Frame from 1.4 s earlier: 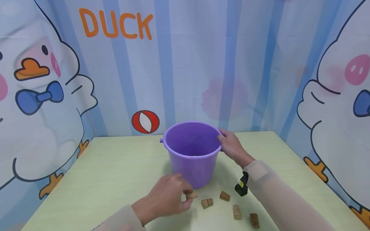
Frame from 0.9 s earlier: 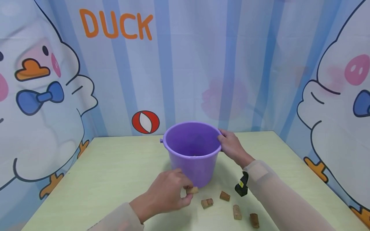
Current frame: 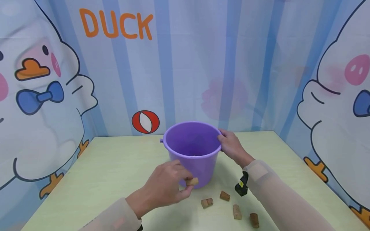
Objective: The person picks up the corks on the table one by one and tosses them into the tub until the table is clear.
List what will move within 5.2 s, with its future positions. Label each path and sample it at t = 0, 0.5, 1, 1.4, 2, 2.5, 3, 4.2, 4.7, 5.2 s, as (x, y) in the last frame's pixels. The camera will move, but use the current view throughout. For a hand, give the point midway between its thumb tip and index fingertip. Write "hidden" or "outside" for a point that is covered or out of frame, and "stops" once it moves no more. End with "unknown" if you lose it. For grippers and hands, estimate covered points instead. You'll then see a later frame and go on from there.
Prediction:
light tan cork: (193, 182) (191, 175) (190, 169) (189, 164) (189, 155) (189, 148) (190, 144) hidden hidden hidden
left hand: (191, 180) (189, 174) (188, 168) (187, 164) (189, 154) (189, 147) (189, 143) (180, 136) (173, 131) (170, 128)

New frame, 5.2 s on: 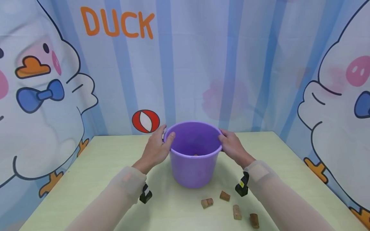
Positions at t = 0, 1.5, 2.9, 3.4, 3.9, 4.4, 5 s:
right hand: (214, 131) (214, 130) (217, 127) (219, 132) (223, 134) (222, 144) (213, 164)

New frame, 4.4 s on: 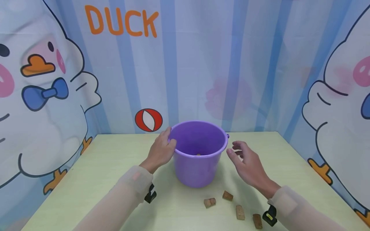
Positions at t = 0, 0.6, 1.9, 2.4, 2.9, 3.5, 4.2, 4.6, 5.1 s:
two-tone tan cork: (210, 202) (210, 202) (210, 202) (210, 202) (210, 203) (210, 202) (209, 186) (211, 174) (210, 164)
right hand: (226, 144) (216, 163) (206, 192) (206, 195) (210, 199) (208, 197) (207, 183) (208, 174) (207, 163)

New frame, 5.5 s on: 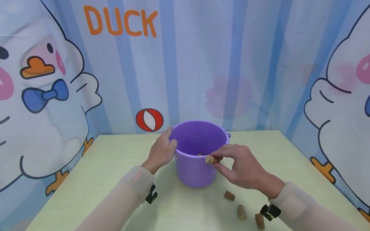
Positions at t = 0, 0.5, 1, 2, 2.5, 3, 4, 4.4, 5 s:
two-tone tan cork: (212, 160) (213, 143) (209, 139) hidden hidden hidden hidden hidden hidden
right hand: (209, 158) (209, 143) (206, 139) (213, 139) (216, 141) (226, 147) (223, 178) (223, 182) (223, 187)

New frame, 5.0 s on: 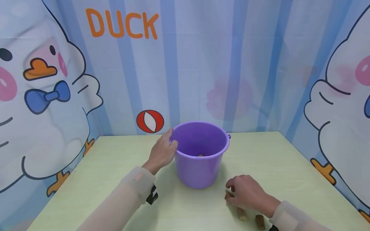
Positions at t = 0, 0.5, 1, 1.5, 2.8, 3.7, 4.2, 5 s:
brown cork: (230, 197) (230, 195) (229, 193) (230, 181) (232, 160) (225, 146) (218, 142) hidden
right hand: (223, 188) (224, 192) (225, 189) (224, 180) (224, 159) (218, 147) (212, 142) (207, 139)

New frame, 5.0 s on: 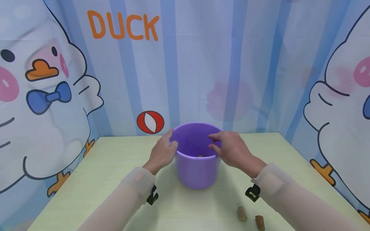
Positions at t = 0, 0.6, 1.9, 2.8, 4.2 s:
right hand: (207, 140) (209, 140) (222, 153) (226, 170) (230, 194)

